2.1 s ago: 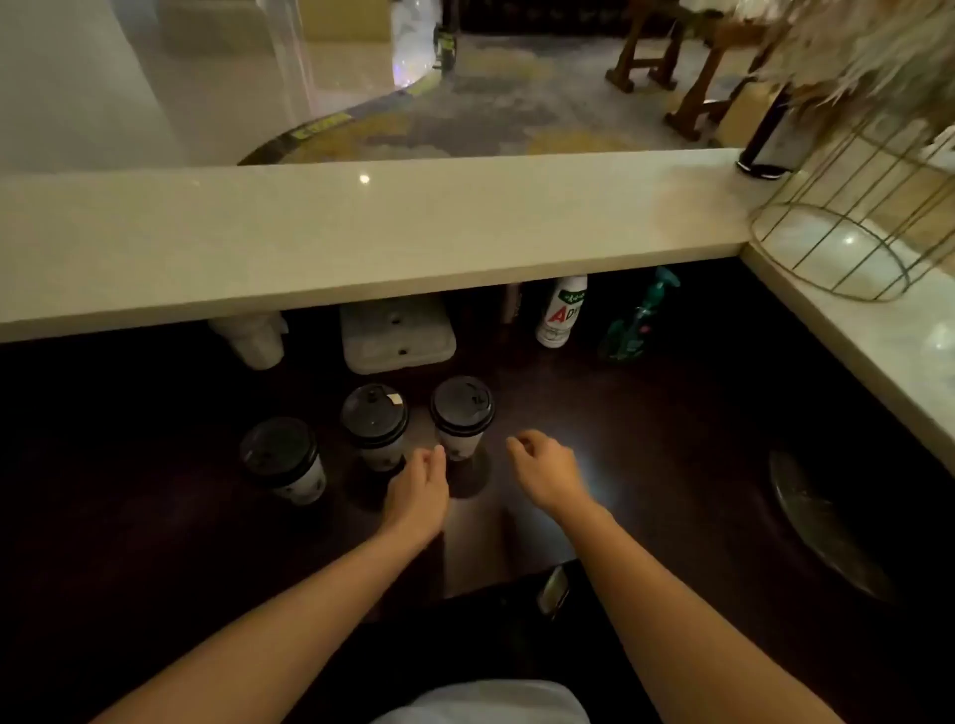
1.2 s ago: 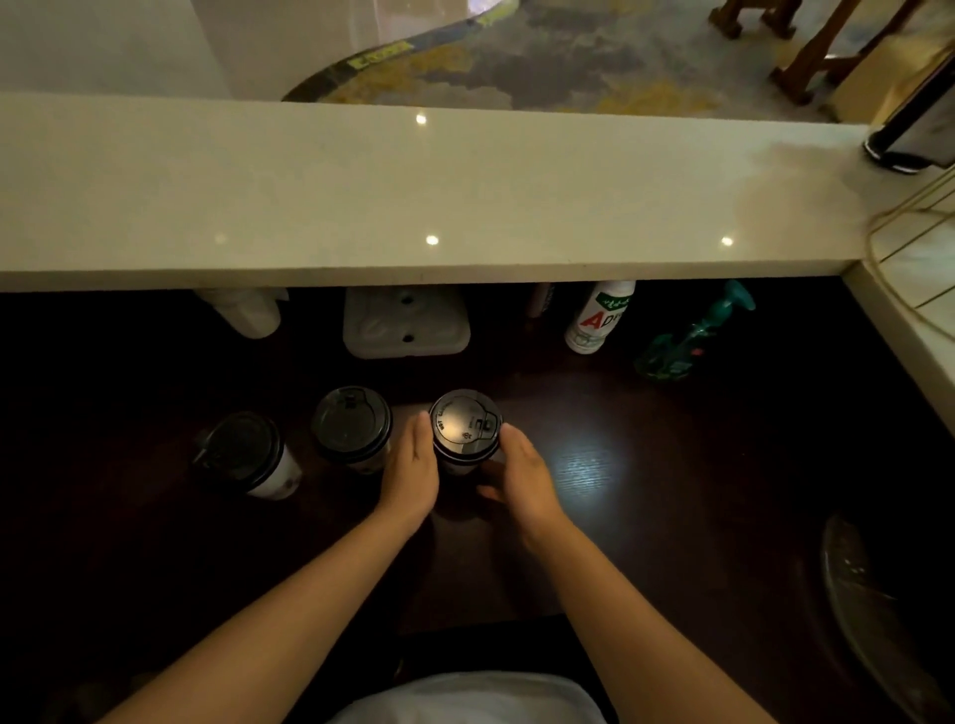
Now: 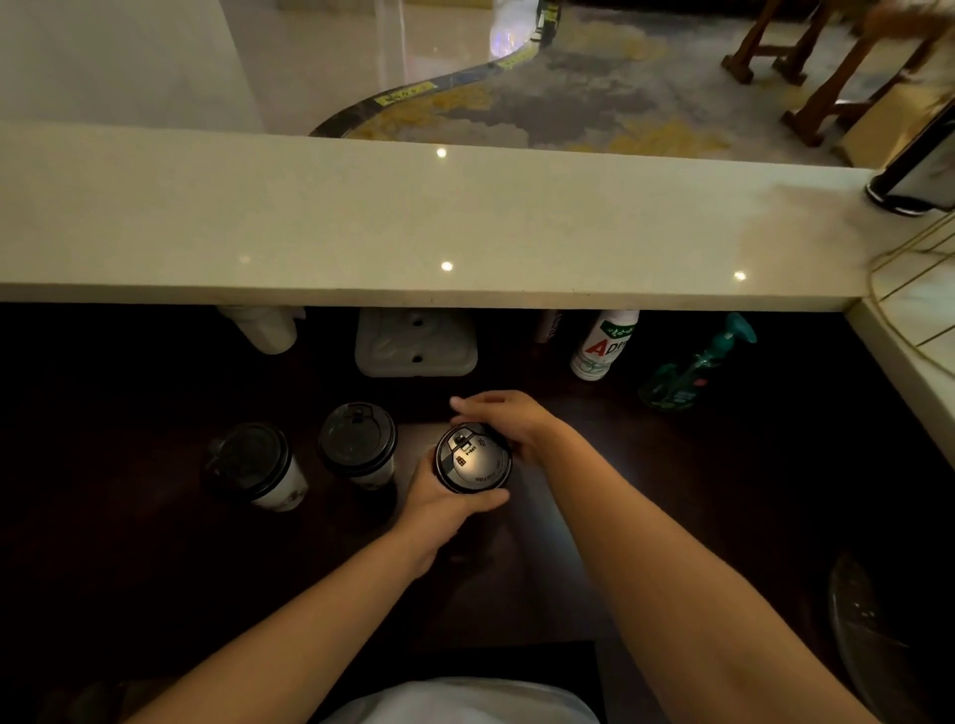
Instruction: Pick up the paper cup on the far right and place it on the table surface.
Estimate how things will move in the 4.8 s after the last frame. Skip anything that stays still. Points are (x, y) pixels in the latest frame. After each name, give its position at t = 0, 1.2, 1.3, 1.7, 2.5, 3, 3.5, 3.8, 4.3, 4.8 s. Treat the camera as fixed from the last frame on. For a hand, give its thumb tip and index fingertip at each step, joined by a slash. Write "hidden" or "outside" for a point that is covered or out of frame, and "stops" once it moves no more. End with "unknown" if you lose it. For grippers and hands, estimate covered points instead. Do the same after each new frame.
white paper cup with black lid: (473, 460) (481, 462) (485, 463) (490, 462) (487, 470) (498, 471) (500, 462) (502, 461) (496, 465) (517, 458)
left hand: (508, 494)/(464, 445) (452, 467)/(454, 448) (461, 480)/(459, 454) (529, 505)/(480, 436) (441, 441)/(460, 442) (462, 462)/(476, 455) (491, 486)/(475, 449) (522, 487)/(485, 401) (511, 475)/(482, 416) (490, 472)/(486, 432)
right hand: (447, 401)/(458, 411) (509, 430)/(494, 438) (501, 421)/(498, 428) (450, 430)/(469, 414) (535, 463)/(515, 455) (535, 454)/(516, 451) (519, 411)/(507, 426) (532, 500)/(526, 457) (488, 521)/(498, 452) (515, 496)/(505, 421)

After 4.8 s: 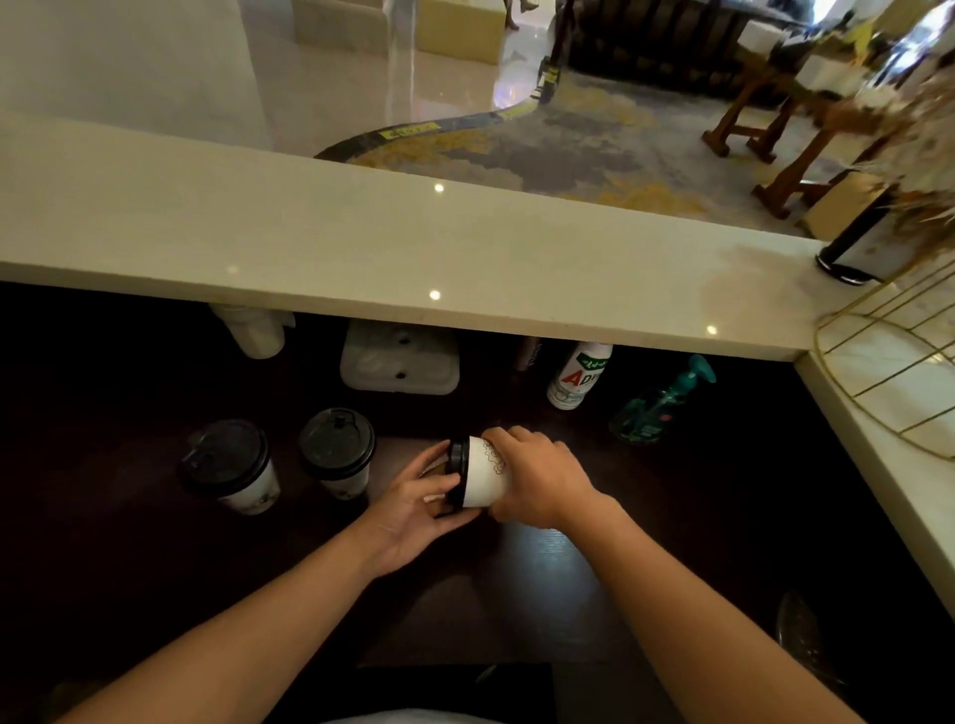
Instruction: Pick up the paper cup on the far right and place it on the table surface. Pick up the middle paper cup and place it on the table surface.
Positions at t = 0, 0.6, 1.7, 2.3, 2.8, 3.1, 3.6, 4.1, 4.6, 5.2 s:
white paper cup with black lid: (489, 473) (498, 453) (563, 409) (598, 415) (587, 361) (558, 403) (549, 357) (523, 226) (520, 239) (520, 239)
left hand: (464, 482)/(463, 446) (459, 408)/(463, 409) (449, 573)/(428, 490) (449, 581)/(429, 495) (448, 580)/(428, 496) (446, 580)/(429, 497) (527, 420)/(516, 341) (516, 269)/(495, 216) (499, 288)/(475, 234) (300, 399)/(303, 383)
right hand: (485, 509)/(481, 437) (492, 499)/(483, 424) (560, 455)/(539, 364) (568, 427)/(560, 410) (576, 418)/(563, 340) (538, 439)/(544, 390) (531, 403)/(536, 348) (514, 265)/(527, 231) (521, 284)/(549, 264) (376, 418)/(380, 405)

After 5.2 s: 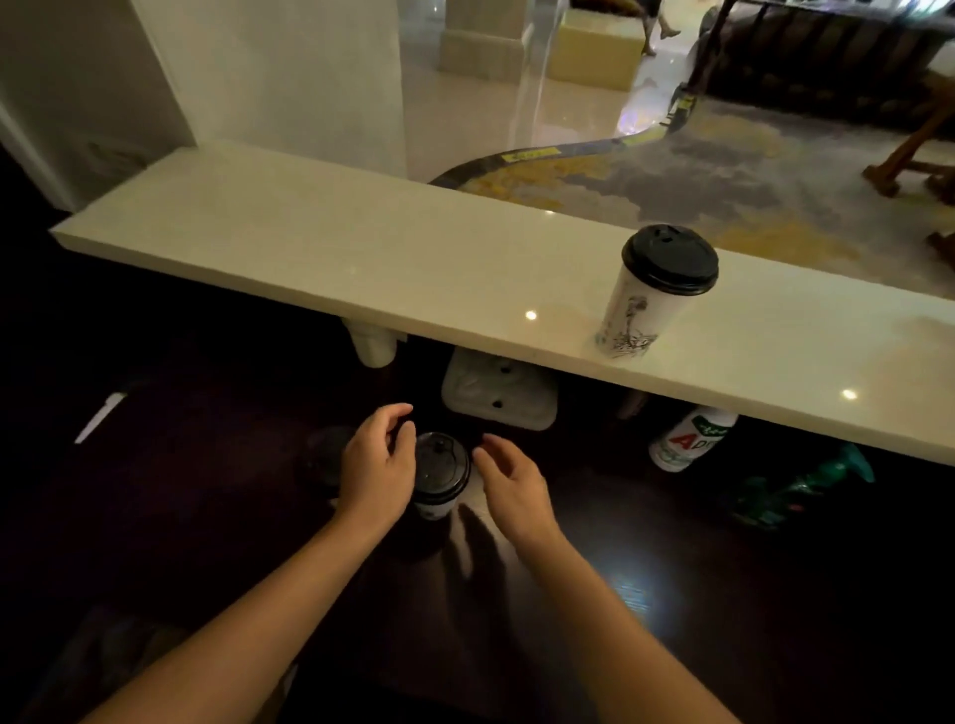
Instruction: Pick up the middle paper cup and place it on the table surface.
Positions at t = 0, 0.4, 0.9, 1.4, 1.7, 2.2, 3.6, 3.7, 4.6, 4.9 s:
white paper cup with black lid: (439, 475) (448, 489) (508, 512) (503, 510) (506, 514) (503, 522) (518, 529) (519, 529) (548, 547) (544, 551)
left hand: (407, 422)/(411, 406) (417, 462)/(426, 452) (474, 478)/(498, 492) (470, 490)/(490, 486) (488, 537)/(492, 502) (527, 555)/(503, 506) (527, 570)/(510, 511) (538, 572)/(515, 509) (561, 570)/(557, 482) (545, 519)/(542, 474)
right hand: (473, 452)/(477, 437) (480, 476)/(473, 461) (543, 511)/(523, 500) (539, 488)/(518, 494) (509, 462)/(510, 464) (482, 449)/(492, 454) (487, 475)/(508, 472) (478, 477)/(501, 471) (503, 591)/(525, 523) (502, 582)/(523, 519)

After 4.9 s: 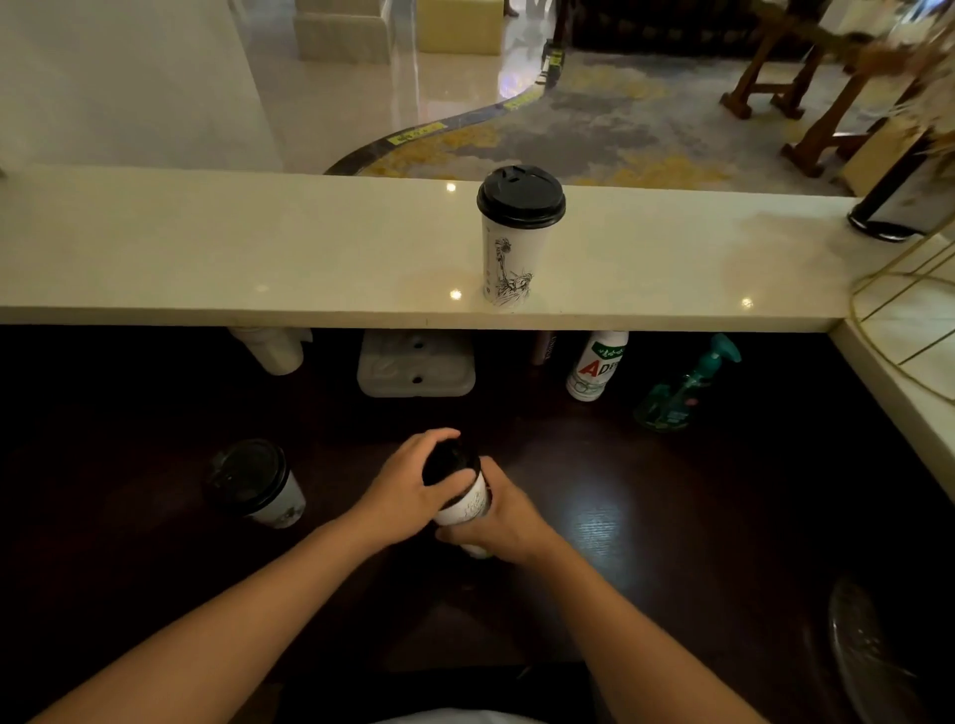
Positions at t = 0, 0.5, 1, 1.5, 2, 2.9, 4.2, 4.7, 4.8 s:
white paper cup with black lid: (461, 493) (467, 486) (454, 475) (464, 454) (500, 459) (570, 417) (485, 420) (394, 307) (376, 260)
left hand: (469, 468)/(461, 429) (429, 435)/(435, 430) (417, 419)/(423, 474) (411, 400)/(427, 446) (436, 584)/(400, 494) (430, 585)/(404, 501) (457, 551)/(414, 471) (401, 378)/(383, 320) (388, 332)/(359, 277)
right hand: (445, 539)/(456, 476) (454, 528)/(452, 469) (457, 516)/(458, 452) (461, 494)/(473, 427) (475, 468)/(484, 443) (533, 439)/(539, 404) (480, 450)/(473, 402) (401, 353)/(398, 297) (379, 310)/(389, 258)

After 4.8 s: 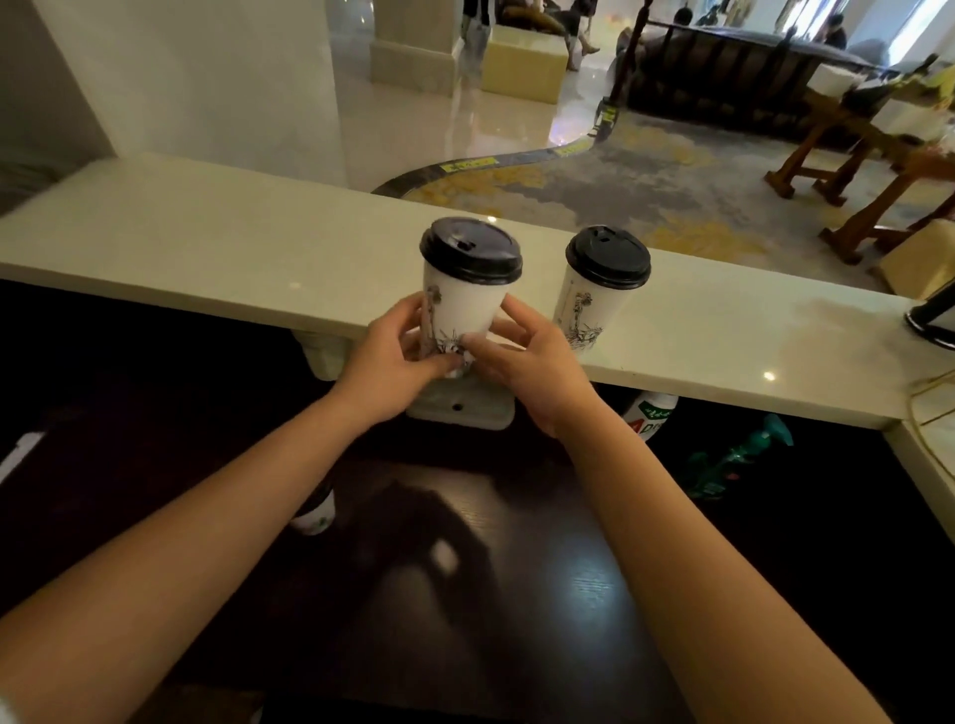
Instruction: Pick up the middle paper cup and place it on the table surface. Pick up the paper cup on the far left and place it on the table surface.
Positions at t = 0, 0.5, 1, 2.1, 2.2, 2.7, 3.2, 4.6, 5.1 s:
white paper cup with black lid: (464, 294) (458, 267) stops
white paper cup with black lid: (313, 509) (313, 509) (313, 509) (272, 481) (276, 483) (253, 474) (235, 489) (250, 498) (250, 500)
left hand: (466, 364)/(442, 307) (459, 324)/(442, 285) (372, 348)/(369, 309) (257, 454)/(287, 479) (262, 452)/(290, 482) (247, 489)/(266, 465) (263, 533)/(263, 479) (227, 486)/(259, 474) (257, 555)/(266, 482)
right hand: (462, 343)/(475, 293) (463, 310)/(462, 280) (459, 375)/(457, 357) (338, 488)/(322, 491) (336, 500)/(324, 497) (320, 455)/(320, 460) (255, 443)/(278, 453) (312, 490)/(291, 493) (255, 453)/(282, 465)

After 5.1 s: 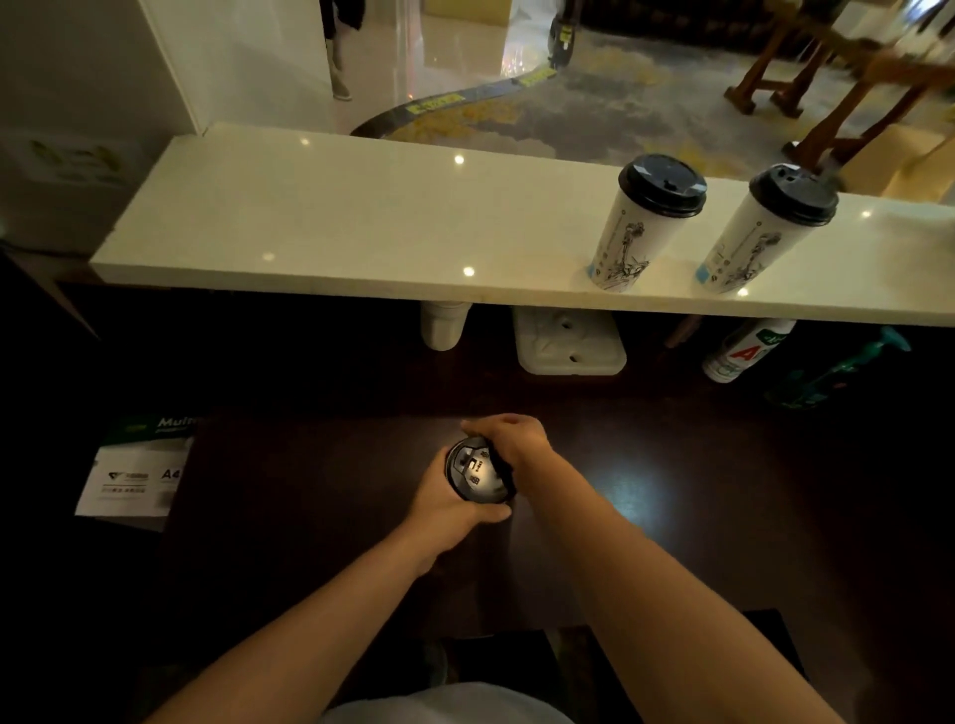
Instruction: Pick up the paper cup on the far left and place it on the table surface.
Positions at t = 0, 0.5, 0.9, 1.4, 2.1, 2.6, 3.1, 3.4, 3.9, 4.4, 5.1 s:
white paper cup with black lid: (479, 470) (478, 479) (478, 481) (478, 476) (452, 461) (490, 476) (493, 483) (498, 481) (502, 482) (544, 476) (630, 392)
left hand: (508, 517)/(480, 452) (428, 412)/(433, 410) (455, 434)/(476, 443) (442, 456)/(457, 451) (426, 458)/(450, 453) (462, 504)/(465, 433) (457, 428)/(457, 429) (458, 422)/(457, 445) (470, 435)/(480, 489) (459, 483)/(426, 435) (433, 506)/(399, 455)
right hand: (454, 428)/(469, 435) (547, 428)/(531, 438) (514, 485)/(487, 477) (513, 453)/(480, 464) (455, 432)/(442, 426) (481, 518)/(469, 437) (481, 520)/(462, 449) (489, 528)/(471, 442) (508, 499)/(488, 420) (516, 485)/(549, 426) (631, 432)/(590, 359)

